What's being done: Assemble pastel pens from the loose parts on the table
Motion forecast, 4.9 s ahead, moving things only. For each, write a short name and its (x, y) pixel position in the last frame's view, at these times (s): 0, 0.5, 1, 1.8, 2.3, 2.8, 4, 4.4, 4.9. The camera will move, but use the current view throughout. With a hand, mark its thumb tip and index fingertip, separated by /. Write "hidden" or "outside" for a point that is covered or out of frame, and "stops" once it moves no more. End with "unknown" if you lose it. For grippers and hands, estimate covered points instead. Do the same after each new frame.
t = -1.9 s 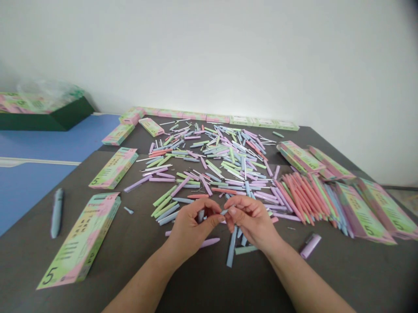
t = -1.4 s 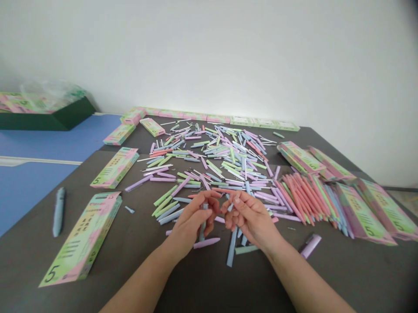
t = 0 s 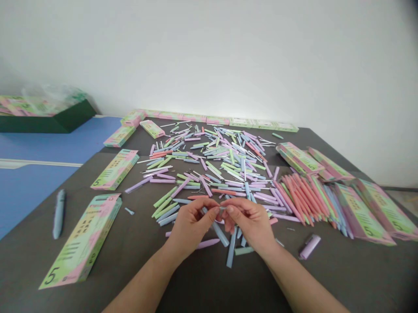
blue pen barrel: (217, 230) (217, 229) (213, 203) (220, 203) (224, 205) (223, 206) (184, 182) (196, 185) (214, 198)
small blue pen plunger: (222, 209) (224, 207) (236, 199) (236, 198) hidden hidden hidden hidden hidden
left hand: (220, 209)/(222, 211) (221, 208)/(220, 210) (205, 192)/(205, 198) (219, 206)/(222, 202) (222, 208)/(225, 215) (221, 208)/(223, 214) (187, 185)/(190, 184) (198, 189)/(201, 189) (214, 201)/(218, 197)
right hand: (228, 207)/(222, 207) (229, 207)/(219, 205) (247, 198)/(239, 196) (239, 196)/(235, 195) (238, 201)/(235, 198) (236, 200)/(232, 198) (255, 213)/(251, 216) (251, 212)/(247, 215) (244, 199)/(246, 194)

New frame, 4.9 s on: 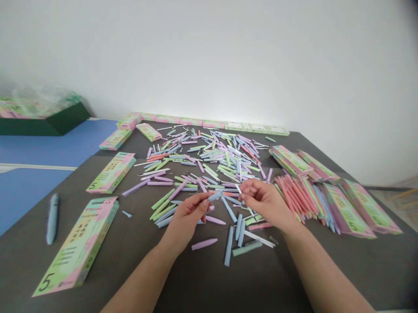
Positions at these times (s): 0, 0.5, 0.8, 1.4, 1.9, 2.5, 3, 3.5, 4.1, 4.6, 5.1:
blue pen barrel: (212, 198) (216, 201) (217, 204) (220, 205) (223, 207) (216, 204) (213, 208) (206, 205) (204, 222) (203, 222) (201, 224)
white ink refill: (247, 203) (256, 217) (251, 208) (245, 193) (242, 189) (230, 183) (220, 193) (212, 190) (216, 185) (217, 185) (214, 193)
left hand: (212, 202)/(215, 198) (214, 204)/(220, 200) (215, 207)/(221, 202) (216, 208)/(220, 204) (222, 211)/(225, 215) (219, 208)/(223, 211) (219, 209)/(225, 201) (209, 204)/(220, 204) (206, 201)/(218, 204) (207, 200)/(218, 203) (211, 204)/(215, 209)
right hand: (240, 199)/(242, 194) (237, 206)/(234, 204) (242, 201)/(234, 200) (237, 194)/(226, 195) (230, 193)/(218, 197) (224, 190)/(216, 188) (225, 178)/(223, 190) (215, 175)/(212, 186) (223, 165)/(223, 176) (224, 167)/(221, 178) (217, 176)/(216, 189)

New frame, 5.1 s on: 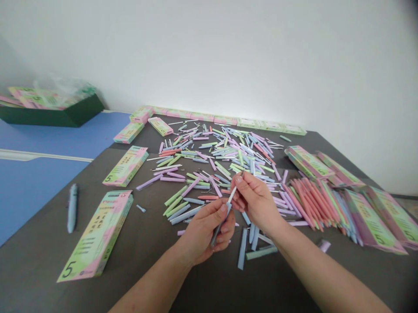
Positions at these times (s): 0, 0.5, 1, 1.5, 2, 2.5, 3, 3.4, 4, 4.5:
white ink refill: (233, 194) (231, 196) (229, 195) (229, 194) (225, 185) (226, 184) (227, 185) (228, 185) (227, 185) (232, 190)
blue tapered pen front section: (255, 237) (255, 237) (255, 237) (255, 237) (255, 237) (255, 237) (255, 237) (255, 237) (249, 210) (249, 211)
green pen barrel: (261, 252) (261, 252) (261, 252) (261, 252) (261, 252) (261, 252) (261, 252) (257, 254) (246, 223) (258, 223)
blue tapered pen front section: (251, 232) (251, 232) (251, 232) (251, 232) (251, 232) (251, 232) (251, 232) (251, 232) (251, 206) (256, 207)
white ink refill: (268, 241) (268, 241) (268, 241) (268, 241) (268, 241) (268, 241) (262, 236) (266, 228) (272, 215) (270, 213)
left hand: (230, 205)/(233, 211) (227, 203)/(231, 218) (227, 205)/(231, 214) (229, 203)/(233, 210) (229, 200)/(233, 202) (228, 201)/(233, 200) (229, 202)/(233, 203) (229, 202)/(234, 203) (226, 201)/(233, 203) (231, 205)/(238, 208)
right hand: (237, 177)/(235, 190) (237, 176)/(234, 188) (229, 178)/(231, 191) (229, 177)/(231, 190) (279, 198)/(274, 196) (297, 247)/(289, 244) (271, 228)/(265, 228) (259, 260)/(251, 251) (243, 225)/(237, 219) (305, 231)/(301, 227)

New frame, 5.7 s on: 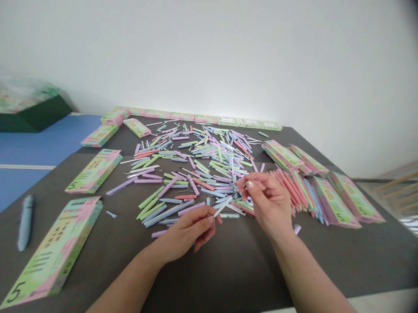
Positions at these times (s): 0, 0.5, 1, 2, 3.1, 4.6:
blue pen barrel: (205, 224) (209, 223) (208, 220) (205, 213) (192, 201) (205, 213)
white ink refill: (222, 207) (223, 209) (222, 207) (221, 200) (203, 187) (219, 204)
blue tapered pen front section: (222, 205) (222, 205) (222, 205) (222, 205) (220, 207) (250, 185)
small metal spring: (244, 184) (238, 193) (233, 196) (230, 191) hidden hidden
left hand: (215, 217)/(220, 225) (216, 218)/(221, 227) (215, 216)/(219, 225) (213, 215)/(217, 214) (199, 200)/(203, 197) (212, 215)/(214, 217)
right hand: (248, 183)/(245, 179) (243, 191)/(241, 186) (235, 195)/(233, 193) (235, 189)/(230, 186) (223, 197)/(221, 198) (247, 188)/(245, 185)

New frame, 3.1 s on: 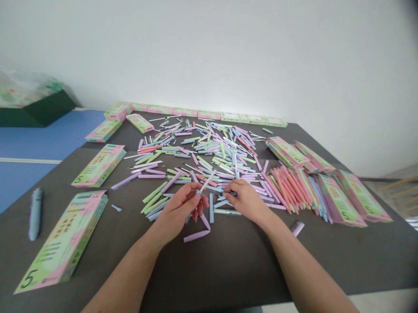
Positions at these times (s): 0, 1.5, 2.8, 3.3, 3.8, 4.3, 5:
blue pen barrel: (195, 197) (208, 208) (209, 210) (210, 210) (213, 207) (207, 206) (207, 206)
white ink refill: (206, 183) (222, 199) hidden hidden hidden (222, 197) (226, 193)
blue tapered pen front section: (223, 203) (254, 181) (229, 202) (229, 203) (232, 195) (264, 177) (252, 183)
left hand: (202, 195)/(206, 192) (214, 210)/(217, 212) (213, 213)/(218, 211) (212, 213)/(217, 212) (214, 212)/(219, 215) (212, 209)/(216, 214) (214, 209)/(218, 211)
right hand: (226, 194)/(224, 194) (251, 184)/(249, 181) (224, 209)/(226, 205) (222, 210)/(224, 206) (225, 202)/(226, 199) (264, 174)/(262, 178) (240, 181)/(237, 184)

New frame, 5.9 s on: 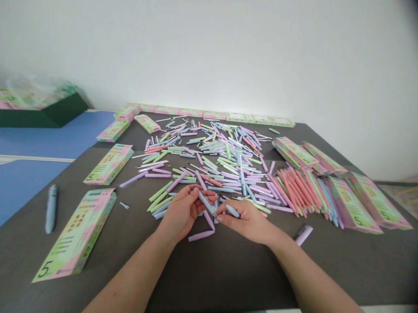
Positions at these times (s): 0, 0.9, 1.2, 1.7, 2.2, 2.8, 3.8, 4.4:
blue pen barrel: (206, 203) (208, 206) (213, 201) (216, 202) (216, 204) (216, 205) (218, 200) (226, 195)
white ink refill: hidden hidden hidden (239, 228) (239, 232) (239, 233) hidden (244, 216)
blue tapered pen front section: (233, 210) (228, 213) (236, 205) (238, 199) (237, 200) (236, 202) (234, 202) (255, 188)
left hand: (200, 189)/(201, 190) (204, 193)/(205, 193) (206, 194)/(210, 195) (208, 198)/(213, 197) (208, 198)/(214, 198) (209, 200)/(213, 199) (211, 197)/(215, 199) (211, 200)/(217, 198)
right hand: (217, 220)/(218, 222) (216, 219)/(217, 220) (223, 206)/(222, 206) (227, 202)/(215, 198) (224, 205)/(215, 202) (224, 207)/(214, 204) (224, 204)/(216, 196) (245, 185)/(236, 186)

